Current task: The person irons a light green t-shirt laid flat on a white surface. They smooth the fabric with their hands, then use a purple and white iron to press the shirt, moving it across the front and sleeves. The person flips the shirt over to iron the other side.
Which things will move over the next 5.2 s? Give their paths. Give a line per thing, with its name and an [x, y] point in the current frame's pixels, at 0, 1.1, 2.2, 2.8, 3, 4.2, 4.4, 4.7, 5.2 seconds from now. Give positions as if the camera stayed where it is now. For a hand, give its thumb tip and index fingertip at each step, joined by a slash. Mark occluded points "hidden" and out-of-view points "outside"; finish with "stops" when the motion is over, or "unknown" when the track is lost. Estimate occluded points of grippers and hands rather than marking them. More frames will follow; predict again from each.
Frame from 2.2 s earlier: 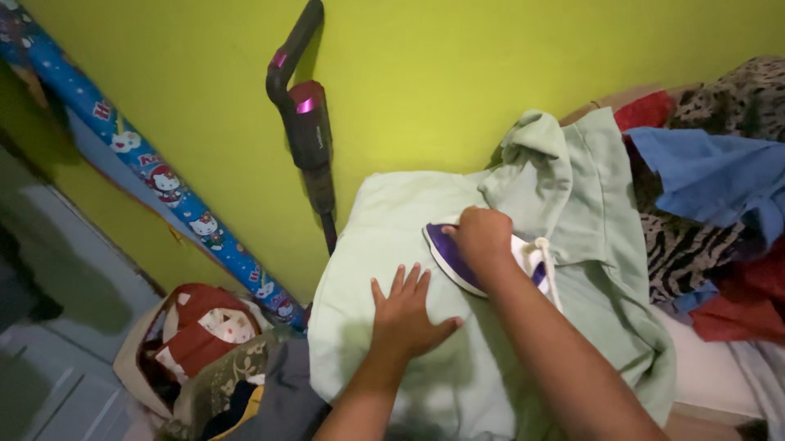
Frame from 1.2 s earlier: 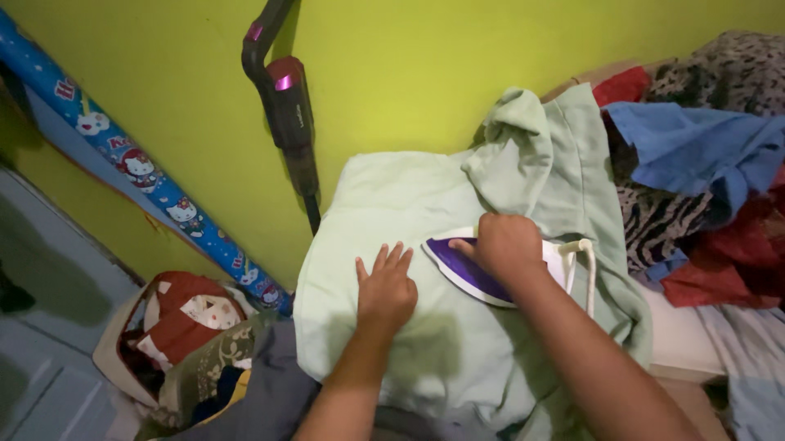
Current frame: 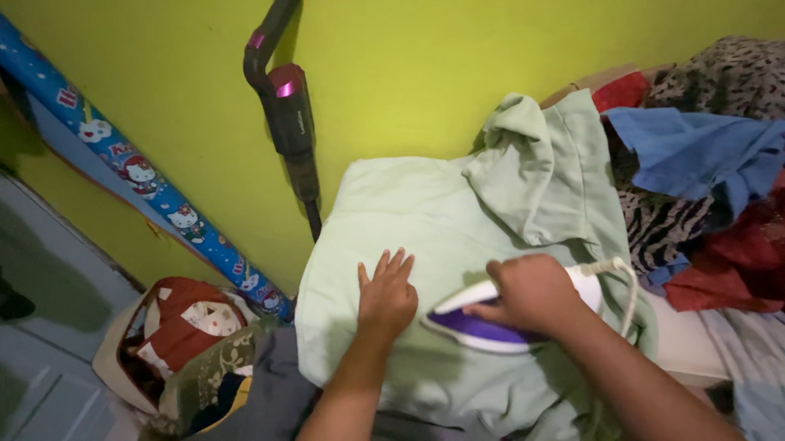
purple and white iron: [510, 314] [489, 281] [579, 326] [529, 306] [512, 283] [485, 256] [506, 298] [516, 310] [495, 262]
left hand: [405, 287]/[409, 258] [427, 289]/[408, 256] [424, 291]/[409, 258] [413, 286]/[407, 258] [411, 285]/[406, 258] [407, 285]/[405, 259] stops
right hand: [470, 313]/[504, 284] [451, 263]/[486, 255] [538, 318]/[573, 291] [488, 308]/[523, 278] [468, 273]/[511, 257] [448, 244]/[489, 235] [463, 293]/[503, 273] [469, 305]/[510, 278] [456, 248]/[498, 242]

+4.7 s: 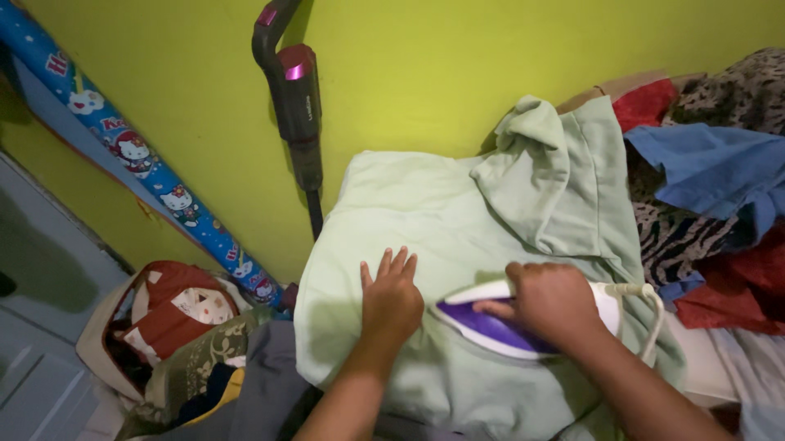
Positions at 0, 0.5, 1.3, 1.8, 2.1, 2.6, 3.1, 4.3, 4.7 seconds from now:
purple and white iron: [525, 318] [505, 267] [493, 269] [514, 290] [621, 317] [618, 314] [605, 280] [576, 271] [555, 262]
left hand: [407, 288]/[411, 258] [409, 286]/[412, 256] [409, 289]/[413, 257] [403, 286]/[411, 255] [404, 286]/[411, 254] [502, 300]/[489, 261] [516, 315]/[503, 268] stops
right hand: [477, 310]/[520, 285] [466, 250]/[509, 247] [454, 250]/[497, 248] [479, 270]/[522, 267] [574, 285]/[625, 291] [576, 284]/[627, 288] [566, 257]/[611, 262] [538, 255]/[580, 247] [522, 240]/[560, 241]

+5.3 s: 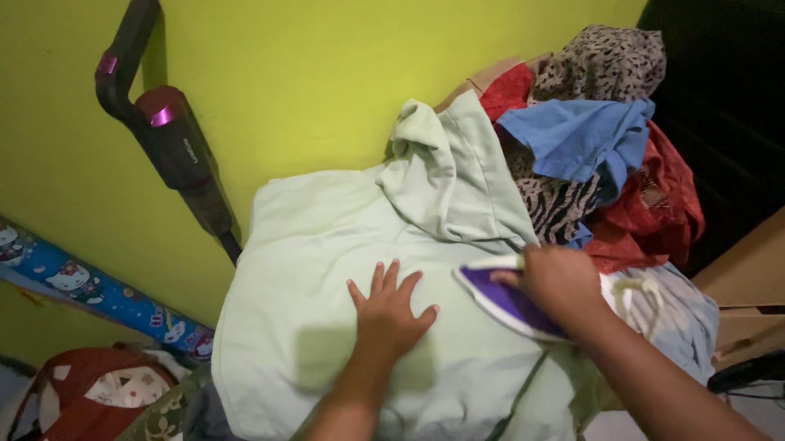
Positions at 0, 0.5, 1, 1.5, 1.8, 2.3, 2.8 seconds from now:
purple and white iron: [532, 296] [533, 304] [526, 265] [549, 273] [545, 273] [537, 234] [535, 225]
light green t-shirt: [385, 277] [385, 277] [385, 277] [389, 286] [387, 285] [394, 265] [406, 252]
left hand: [435, 310]/[417, 273] [434, 310]/[415, 273] [433, 308]/[415, 272] [300, 324]/[275, 302] [295, 324]/[263, 301] [300, 265]/[277, 240] [307, 226]/[291, 209]
right hand: [495, 278]/[537, 268] [499, 298]/[537, 278] [490, 250]/[532, 245] [511, 256]/[557, 252] [509, 256]/[554, 250] [503, 213]/[545, 216] [503, 205]/[543, 199]

